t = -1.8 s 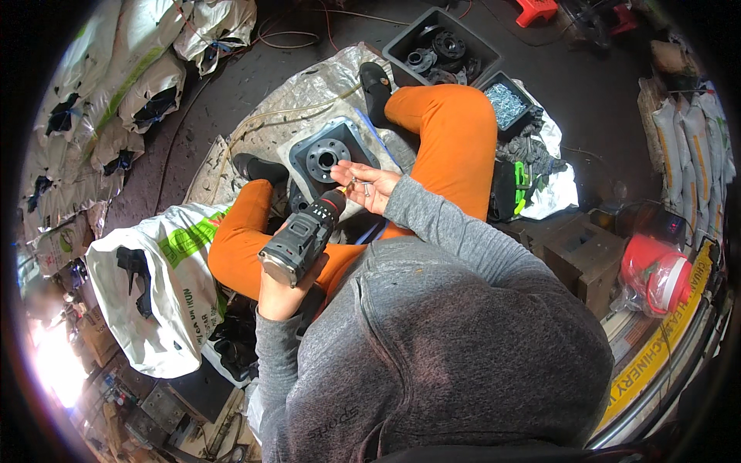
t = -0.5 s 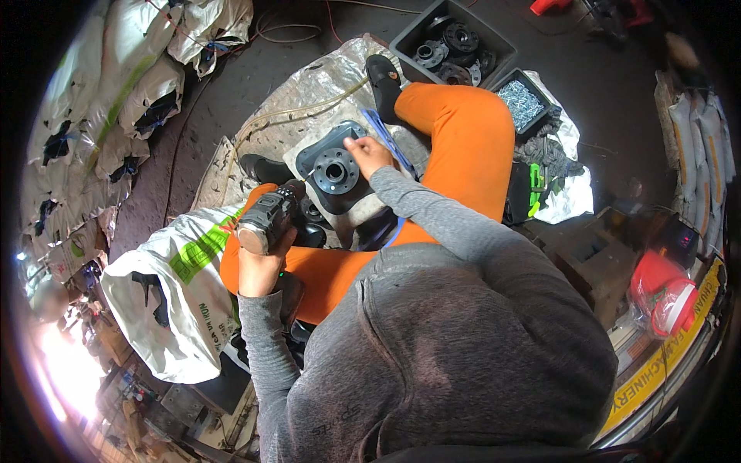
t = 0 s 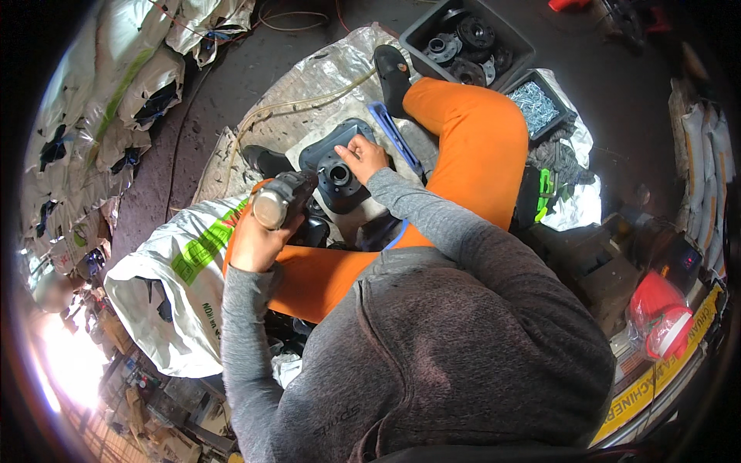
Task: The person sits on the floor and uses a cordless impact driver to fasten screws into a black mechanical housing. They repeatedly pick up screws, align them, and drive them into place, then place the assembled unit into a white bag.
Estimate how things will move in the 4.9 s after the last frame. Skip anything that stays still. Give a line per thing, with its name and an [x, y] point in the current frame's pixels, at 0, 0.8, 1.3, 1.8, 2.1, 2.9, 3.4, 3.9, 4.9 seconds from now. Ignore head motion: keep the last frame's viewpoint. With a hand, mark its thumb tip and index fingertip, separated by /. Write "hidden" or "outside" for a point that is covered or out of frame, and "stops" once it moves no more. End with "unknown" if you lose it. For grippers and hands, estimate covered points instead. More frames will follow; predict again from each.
cordless impact driver: [284, 199] [281, 205] [290, 225] [307, 235] [304, 237] [289, 193] [293, 188] [293, 195] [308, 248]
left hand: [296, 220]/[281, 200] [290, 219]/[288, 197] [315, 259]/[299, 227] [333, 280]/[321, 257] [330, 281]/[318, 259] [305, 219]/[299, 205] [309, 209]/[296, 185] [306, 212]/[298, 184] [336, 293]/[327, 279]
right hand: [337, 150]/[353, 152] [338, 154]/[352, 160] [382, 136]/[369, 137] [375, 182]/[359, 151] [373, 184]/[360, 150] [354, 162]/[359, 163] [347, 172]/[352, 173] [344, 176]/[352, 176] [373, 193]/[355, 155]

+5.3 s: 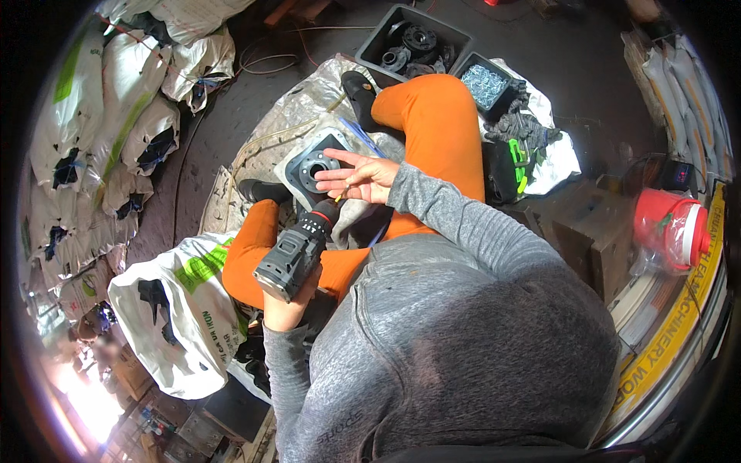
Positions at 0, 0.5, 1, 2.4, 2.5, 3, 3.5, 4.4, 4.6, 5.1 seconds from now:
cordless impact driver: [296, 251] [292, 227] [300, 211] [346, 271] [334, 274] stops
black housing with round flange: [315, 169] [315, 169] [324, 165] [320, 171] [288, 196] [295, 376] [314, 339] stops
left hand: [318, 270]/[309, 255] [310, 245]/[299, 224] [315, 222]/[305, 205] [338, 300]/[307, 267] [305, 296]/[271, 275] [289, 397]/[294, 391] [184, 362]/[181, 362] [168, 300]/[154, 308] [167, 313]/[152, 321] [164, 313]/[149, 316]
right hand: [350, 183]/[326, 155] [338, 152]/[340, 149] [323, 166]/[331, 169] [329, 148]/[329, 151] [302, 166]/[298, 172] [280, 185]/[279, 184] [324, 112]/[323, 112] [453, 80]/[450, 78] [422, 74]/[423, 69] [431, 61]/[430, 52]

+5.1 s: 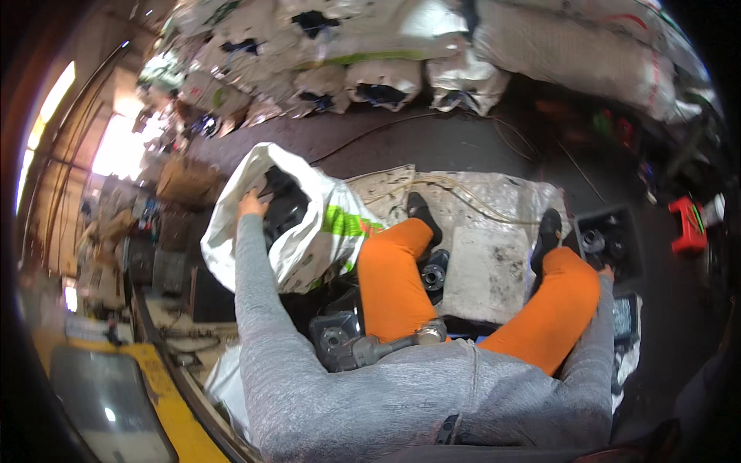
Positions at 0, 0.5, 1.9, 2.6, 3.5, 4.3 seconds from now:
black square housing: hidden [266, 194] [486, 282] stops
black round flange: hidden [608, 254] [484, 274] [489, 280] stops
left hand: [265, 200]/[252, 186] [231, 184]/[226, 177] [419, 312]/[421, 301] [413, 299]/[415, 294] stops
right hand: [605, 257]/[610, 250] [615, 257]/[618, 259] [494, 264]/[499, 263] [613, 319]/[619, 306] [602, 322]/[609, 301] [614, 314]/[618, 307]

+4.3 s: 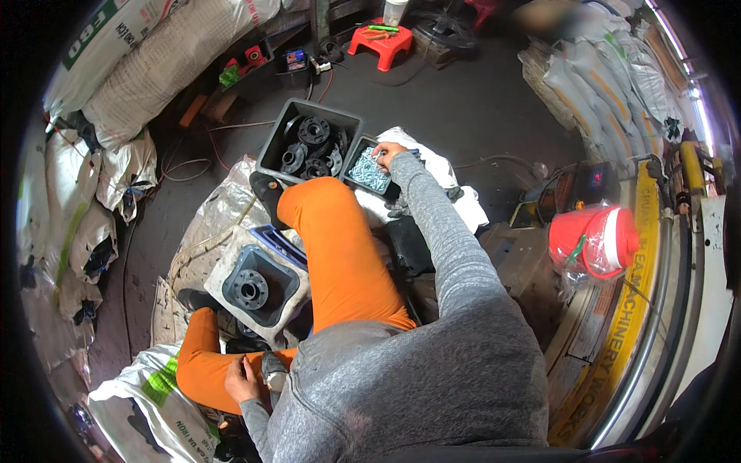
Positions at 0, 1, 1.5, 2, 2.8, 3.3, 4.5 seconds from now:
handful of silver screws: [379, 155] [376, 158] [372, 157] [376, 157] [248, 259] [252, 290] hidden
left hand: [244, 361]/[242, 358] [242, 355]/[240, 353] [242, 354]/[239, 352] [240, 354]/[238, 352] [230, 277]/[229, 271] [241, 307]/[239, 304] [232, 279]/[229, 280]
right hand: [378, 163]/[374, 155] [372, 148]/[371, 152] [376, 147]/[371, 144] [384, 146]/[379, 135] [238, 238]/[220, 234] [239, 273]/[229, 275] [257, 262]/[263, 263]

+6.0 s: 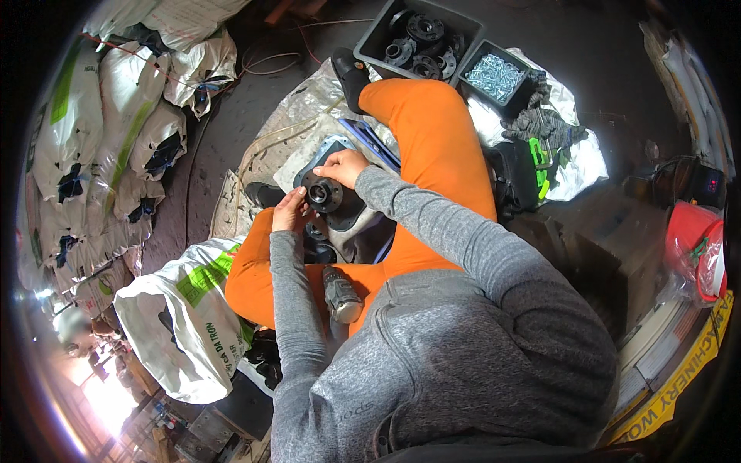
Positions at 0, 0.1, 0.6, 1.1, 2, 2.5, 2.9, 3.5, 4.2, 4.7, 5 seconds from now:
cordless impact driver: [340, 296] [340, 296] [340, 296] [340, 296] [340, 296] [340, 296] [334, 294] [249, 233] [255, 203] [261, 198] [266, 187]
black round flange: [322, 193] [321, 193] [316, 188] [324, 186] [332, 182] [333, 182] [331, 186] [331, 188] stops
left hand: [302, 188]/[303, 188] [300, 188]/[302, 187] [297, 185]/[302, 186] [301, 184]/[305, 185] [309, 183]/[320, 184] [314, 185]/[317, 183] [345, 331]/[322, 297] [279, 260]/[268, 244] [276, 235]/[268, 224] [274, 233]/[271, 223] [278, 229]/[273, 212]
right hand: [314, 172]/[327, 171] [311, 173]/[323, 172] [315, 170]/[324, 167] [325, 174]/[340, 166] [334, 172]/[354, 171] [333, 170]/[346, 165] [331, 173]/[343, 167] [333, 176]/[344, 171] stops

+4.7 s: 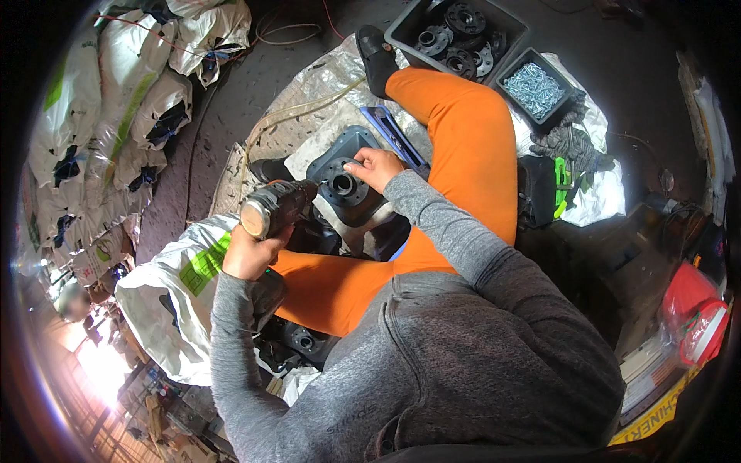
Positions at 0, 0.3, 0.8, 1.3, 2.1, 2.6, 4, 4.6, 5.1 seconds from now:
cordless impact driver: [277, 208] [282, 203] [287, 206] [313, 281] [305, 286] [303, 286] [302, 288] [294, 253] [313, 223]
handful of silver screws: hidden hidden hidden [387, 188] [384, 213] [387, 207] [368, 233] hidden hidden
left hand: [286, 233]/[283, 220] [290, 229]/[285, 209] [297, 236]/[290, 222] [333, 294]/[320, 265] [325, 296]/[304, 260] [324, 298]/[304, 260] [321, 304]/[307, 271] [306, 276]/[298, 242] [306, 252]/[307, 213]
right hand: [346, 168]/[360, 165] [347, 172]/[360, 169] [345, 171]/[358, 165] [380, 164]/[359, 168] [367, 200]/[357, 193] [374, 185]/[367, 189] [350, 216]/[344, 223] [363, 202]/[357, 214] [359, 183]/[363, 182]

